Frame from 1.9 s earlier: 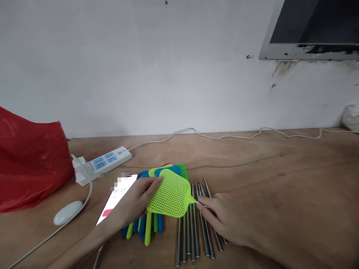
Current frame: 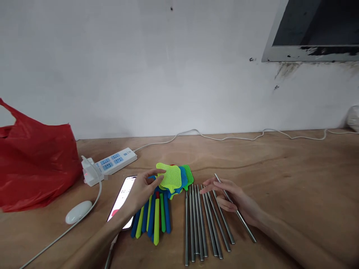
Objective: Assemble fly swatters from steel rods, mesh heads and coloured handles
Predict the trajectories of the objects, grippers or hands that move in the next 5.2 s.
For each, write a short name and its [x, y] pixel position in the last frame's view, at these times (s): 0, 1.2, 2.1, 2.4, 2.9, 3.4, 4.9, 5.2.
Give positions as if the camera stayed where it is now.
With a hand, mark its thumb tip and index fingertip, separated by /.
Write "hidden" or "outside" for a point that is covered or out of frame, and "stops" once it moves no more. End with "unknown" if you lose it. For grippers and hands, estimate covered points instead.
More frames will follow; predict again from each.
steel rod: [235, 208] [231, 201] [228, 206] stops
steel rod: [187, 226] [187, 226] [187, 226] [185, 233] [180, 229] [196, 228] [214, 208] [213, 208]
left hand: [164, 174]/[165, 173] [161, 181]/[162, 179] [188, 225]/[180, 230] [186, 229]/[176, 235] [180, 227]/[174, 234] [194, 228]/[188, 231] [162, 210]/[153, 193] [160, 217]/[152, 196]
right hand: [213, 181]/[206, 186] [217, 184]/[213, 171] [217, 177]/[212, 177] [221, 176]/[213, 181] [218, 179]/[212, 184] [209, 200]/[206, 207] [218, 177]/[216, 187] [217, 177]/[215, 187]

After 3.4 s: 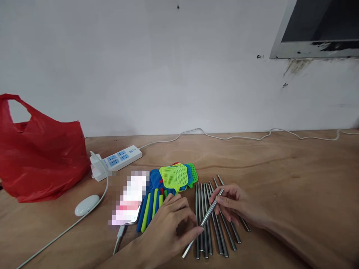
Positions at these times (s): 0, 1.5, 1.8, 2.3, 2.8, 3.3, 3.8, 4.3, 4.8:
steel rod: [204, 221] [221, 203] [220, 203] [220, 203] [221, 204] [208, 184] [217, 186] [208, 198] [214, 197]
blue handle: [155, 203] [155, 203] [155, 203] [155, 209] [163, 217] [184, 210] [183, 209] [183, 211] [195, 224]
left hand: [199, 224]/[192, 227] [167, 206]/[157, 189] [165, 213]/[157, 192] [160, 214]/[152, 194] [173, 206]/[169, 193] [193, 207]/[188, 209] [194, 208]/[189, 219] [194, 210]/[187, 220] [186, 200]/[189, 200]
right hand: [215, 197]/[211, 204] [223, 175]/[221, 185] [223, 175]/[221, 185] [224, 174]/[221, 184] [224, 173]/[221, 183] [226, 172]/[220, 176] [234, 169]/[230, 174] [220, 188]/[213, 191] [222, 181]/[215, 188]

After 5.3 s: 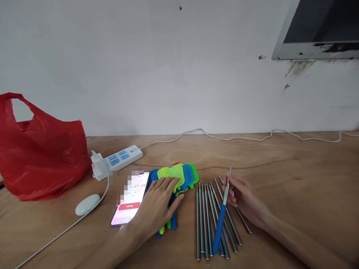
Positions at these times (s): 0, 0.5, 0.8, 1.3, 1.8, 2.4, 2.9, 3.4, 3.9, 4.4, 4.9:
lime-yellow mesh swatter head: [171, 176] [174, 176] [184, 179] [178, 176] [176, 177] [172, 176] stops
steel rod: [225, 197] [227, 198] [234, 199] [241, 198] [239, 202] [239, 202] [241, 205] [242, 205] [242, 206] [238, 220] [238, 220]
blue handle: [219, 229] [223, 232] [241, 239] [269, 236] [267, 239] [265, 239] [270, 240] [270, 242] [268, 241] [275, 246] [274, 246]
blue mesh swatter head: [187, 175] [190, 179] [198, 187] [196, 186] [197, 188] [197, 194] [201, 198] [202, 208] [186, 184] stops
left hand: [182, 195]/[181, 180] [187, 206]/[191, 189] [190, 214]/[195, 193] [185, 204]/[188, 185] [183, 203]/[192, 196] [184, 204]/[193, 203] [184, 206]/[194, 205] [188, 194]/[186, 190] [180, 185]/[178, 172] [180, 185]/[176, 173] [181, 186]/[176, 170]
right hand: [229, 174]/[223, 187] [228, 174]/[224, 187] [227, 173]/[228, 188] [222, 175]/[224, 191] [217, 183]/[218, 193] [217, 183]/[218, 192] [215, 190]/[210, 193] [216, 199]/[218, 196] [222, 180]/[218, 194] [214, 202]/[206, 217] [212, 201]/[209, 218]

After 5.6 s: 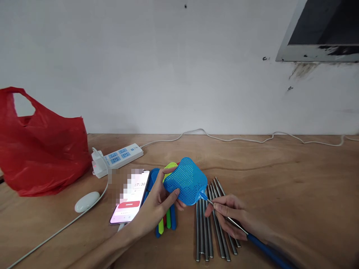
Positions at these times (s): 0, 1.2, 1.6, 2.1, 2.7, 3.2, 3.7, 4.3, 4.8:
steel rod: [234, 222] [242, 214] [213, 192] [200, 189] [200, 190] [198, 209] [198, 210] [204, 204] [205, 202]
blue handle: [270, 252] [268, 250] [188, 213] [178, 203] [178, 202] [176, 213] [170, 219] [182, 210] [183, 209]
blue mesh swatter head: [186, 181] [207, 168] [248, 170] [238, 170] [237, 171] [248, 192] [248, 186] stops
left hand: [184, 188]/[178, 170] [184, 186]/[183, 172] [193, 198]/[190, 217] [190, 199]/[184, 211] [187, 200]/[183, 207] [192, 217]/[184, 220] [179, 220]/[172, 225] [186, 213]/[180, 219] [187, 212]/[182, 216]
right hand: [211, 202]/[206, 219] [221, 187]/[222, 199] [226, 180]/[223, 181] [245, 176]/[238, 171] [224, 187]/[213, 178] [212, 204]/[217, 206] [227, 196]/[228, 203] [219, 200]/[220, 207] [219, 195]/[218, 200]

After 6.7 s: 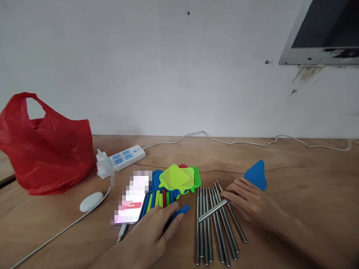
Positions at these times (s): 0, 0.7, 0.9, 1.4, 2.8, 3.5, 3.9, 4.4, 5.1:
steel rod: [213, 211] [216, 211] [211, 204] [209, 201] [243, 201] [238, 204] stops
blue handle: [177, 215] [184, 221] [182, 217] [179, 217] [271, 240] [261, 228] [256, 222] stops
blue mesh swatter head: [254, 178] [238, 173] [257, 178] [264, 177] [223, 169] [218, 175] stops
blue handle: [172, 199] [172, 199] [172, 199] [172, 199] [172, 199] [172, 199] [172, 199] [172, 199] [174, 206]
left hand: [181, 217]/[179, 224] [191, 223]/[182, 234] [187, 221]/[181, 229] [185, 219]/[180, 227] [181, 208]/[180, 218] [175, 203]/[167, 203] [180, 214]/[169, 201] [181, 213]/[171, 201] [177, 198]/[173, 187]
right hand: [235, 194]/[223, 196] [234, 191]/[218, 187] [235, 190]/[215, 186] [238, 189]/[219, 186] [250, 199]/[237, 203] [208, 213]/[201, 214] [203, 222]/[195, 220] [206, 223]/[192, 219] [207, 224]/[193, 220]

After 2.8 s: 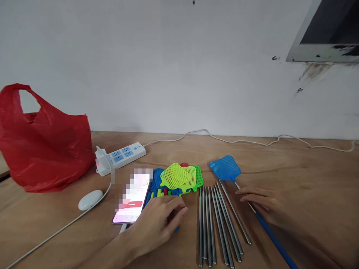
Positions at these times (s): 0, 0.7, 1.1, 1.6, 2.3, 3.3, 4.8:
blue handle: [276, 242] [266, 230] [261, 224] [261, 224] [261, 224] [261, 224] hidden
blue mesh swatter head: [225, 168] [221, 175] stops
blue handle: [174, 199] [174, 199] [174, 199] [174, 199] [176, 207] [169, 199] [206, 248]
steel rod: [200, 226] [200, 226] [200, 226] [199, 229] [199, 230] [200, 228] [208, 207]
left hand: [183, 208]/[182, 218] [177, 202]/[168, 202] [182, 213]/[170, 201] [182, 213]/[172, 200] [179, 198]/[175, 187] [174, 197]/[174, 199] [168, 199]/[166, 200]
right hand: [253, 199]/[240, 203] [210, 213]/[203, 214] [205, 222]/[197, 220] [208, 223]/[194, 219] [209, 225]/[195, 220] [197, 210]/[204, 217] [205, 205]/[210, 210]

